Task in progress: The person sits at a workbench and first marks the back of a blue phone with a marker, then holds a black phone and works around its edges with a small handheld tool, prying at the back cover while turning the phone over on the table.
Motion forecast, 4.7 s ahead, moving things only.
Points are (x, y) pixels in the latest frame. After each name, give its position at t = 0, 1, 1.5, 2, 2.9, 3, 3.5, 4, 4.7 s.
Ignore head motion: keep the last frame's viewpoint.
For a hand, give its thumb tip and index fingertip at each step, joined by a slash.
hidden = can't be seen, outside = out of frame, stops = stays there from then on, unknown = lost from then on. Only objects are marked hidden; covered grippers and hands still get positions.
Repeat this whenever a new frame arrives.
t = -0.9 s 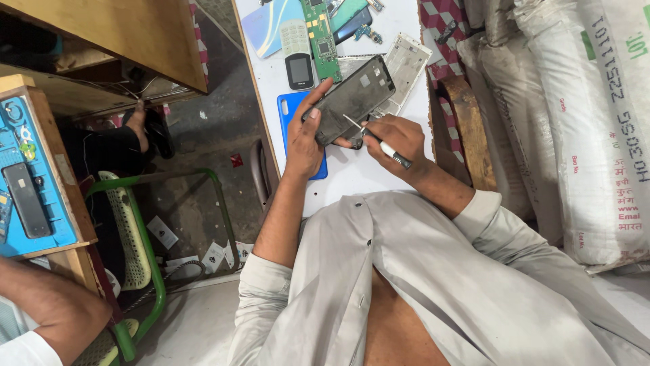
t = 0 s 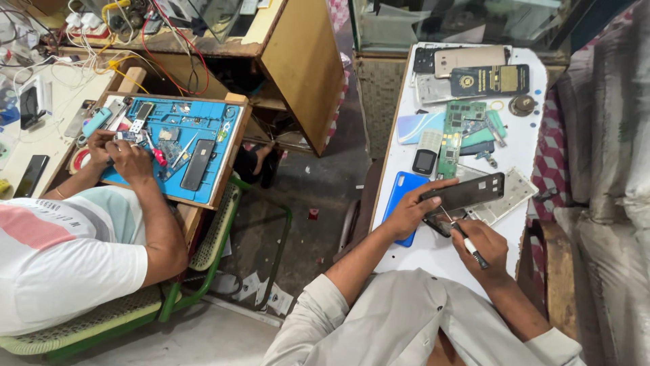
black phone frame: (464, 192) (462, 191) (457, 194) (457, 193) (457, 195) (457, 196) (458, 213) (439, 210) (439, 201)
black and white screwdriver: (468, 244) (483, 234) (476, 239) (479, 236) (500, 247) (512, 243) (510, 236) (486, 236) (497, 250)
left hand: (440, 200)/(453, 183) (431, 186)/(451, 176) (436, 192)/(448, 175) (432, 187)/(448, 176) (435, 190)/(448, 176) (435, 191)/(449, 177) (435, 202)/(449, 193) (449, 215)/(464, 190) (440, 202)/(459, 184)
right hand: (455, 229)/(461, 222) (469, 218)/(475, 203) (463, 223)/(467, 208) (468, 220)/(476, 208) (489, 222)/(491, 216) (502, 219)/(503, 212) (492, 217)/(499, 211) (470, 219)/(474, 213) (488, 227)/(475, 219)

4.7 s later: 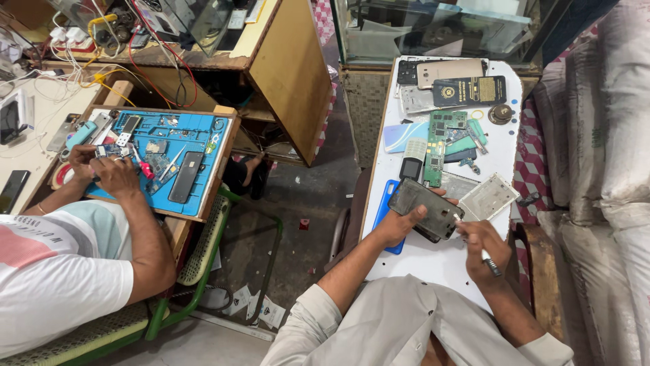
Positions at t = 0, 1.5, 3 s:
black and white screwdriver: (483, 254) (477, 257) (473, 264)
left hand: (427, 209)/(444, 191) (434, 211)/(438, 203) (430, 218)/(439, 208)
right hand: (473, 232)/(461, 225) (468, 235)/(460, 228) (461, 243)/(454, 237)

